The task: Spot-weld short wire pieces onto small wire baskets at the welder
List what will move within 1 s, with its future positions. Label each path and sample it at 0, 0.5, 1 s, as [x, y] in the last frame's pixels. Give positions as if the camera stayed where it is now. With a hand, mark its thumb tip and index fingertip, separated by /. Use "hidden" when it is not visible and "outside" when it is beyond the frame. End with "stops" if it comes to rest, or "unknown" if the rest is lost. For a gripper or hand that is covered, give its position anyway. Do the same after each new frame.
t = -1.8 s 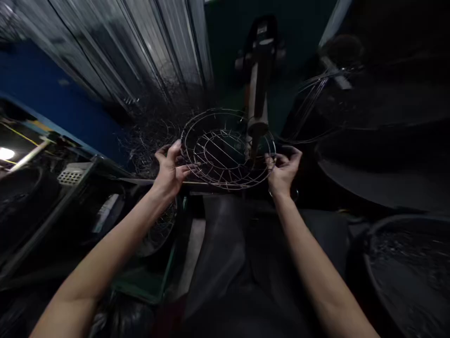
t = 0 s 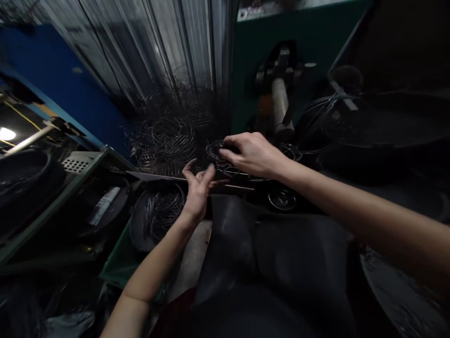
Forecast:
round wire basket: [238, 158] [248, 192] [263, 241]
left hand: [204, 163]/[199, 158] [175, 232]/[174, 215] [220, 249]/[242, 242]

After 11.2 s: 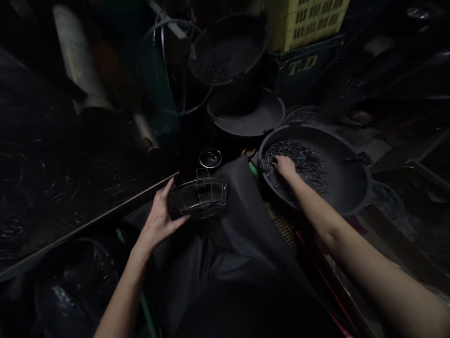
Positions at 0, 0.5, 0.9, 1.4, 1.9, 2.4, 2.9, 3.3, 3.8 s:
round wire basket: [198, 198] [207, 196] [214, 194] [222, 191] [214, 178] [210, 172] [204, 164] [199, 157] [196, 152]
short bent wire piece: hidden hidden [272, 168] [230, 187] [206, 173] [205, 170] [201, 167] [198, 161] [196, 156]

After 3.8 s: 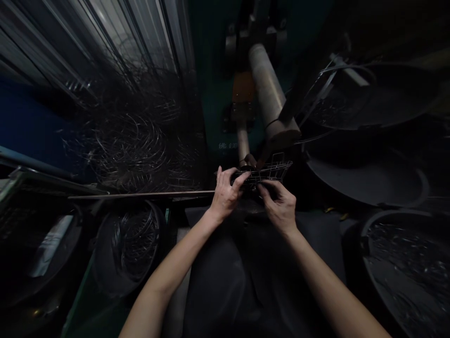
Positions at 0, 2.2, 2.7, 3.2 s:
round wire basket: [260, 176] [263, 218] [263, 202] [261, 188]
left hand: [240, 186]/[247, 172] [241, 224]/[233, 188] [239, 208]/[255, 190] [239, 199]/[251, 181]

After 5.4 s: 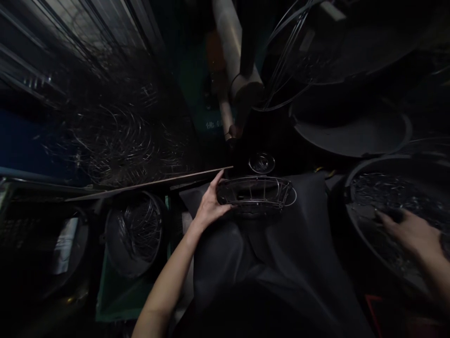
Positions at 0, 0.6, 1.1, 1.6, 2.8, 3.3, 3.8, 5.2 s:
round wire basket: [255, 194] [256, 173] [254, 162] [255, 153] [256, 189] [255, 194] [255, 175] [252, 155]
short bent wire piece: hidden [255, 167] [252, 159] [252, 150] hidden hidden hidden hidden
short bent wire piece: hidden hidden hidden hidden hidden hidden [265, 176] [250, 152]
left hand: [235, 205]/[220, 171] [235, 184]/[246, 165] [235, 175]/[243, 158] [238, 170]/[242, 150] [247, 192]/[253, 164] [235, 205]/[222, 179] [240, 187]/[239, 166] [242, 171]/[243, 151]

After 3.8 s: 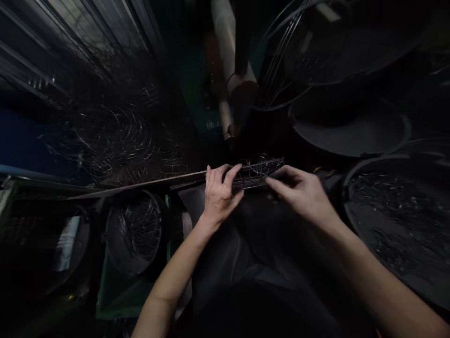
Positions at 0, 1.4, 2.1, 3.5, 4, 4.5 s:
round wire basket: [255, 175] [252, 154] [255, 153] [235, 191] [248, 191] [255, 185]
short bent wire piece: [264, 176] [249, 151] [252, 148] hidden hidden hidden
left hand: [239, 187]/[239, 165] [242, 170]/[242, 151] [244, 168]/[244, 148] [224, 200]/[217, 170] [230, 200]/[220, 171] [231, 195]/[242, 169]
right hand: [279, 181]/[281, 180] [252, 153]/[254, 155] [254, 151]/[257, 153] unknown

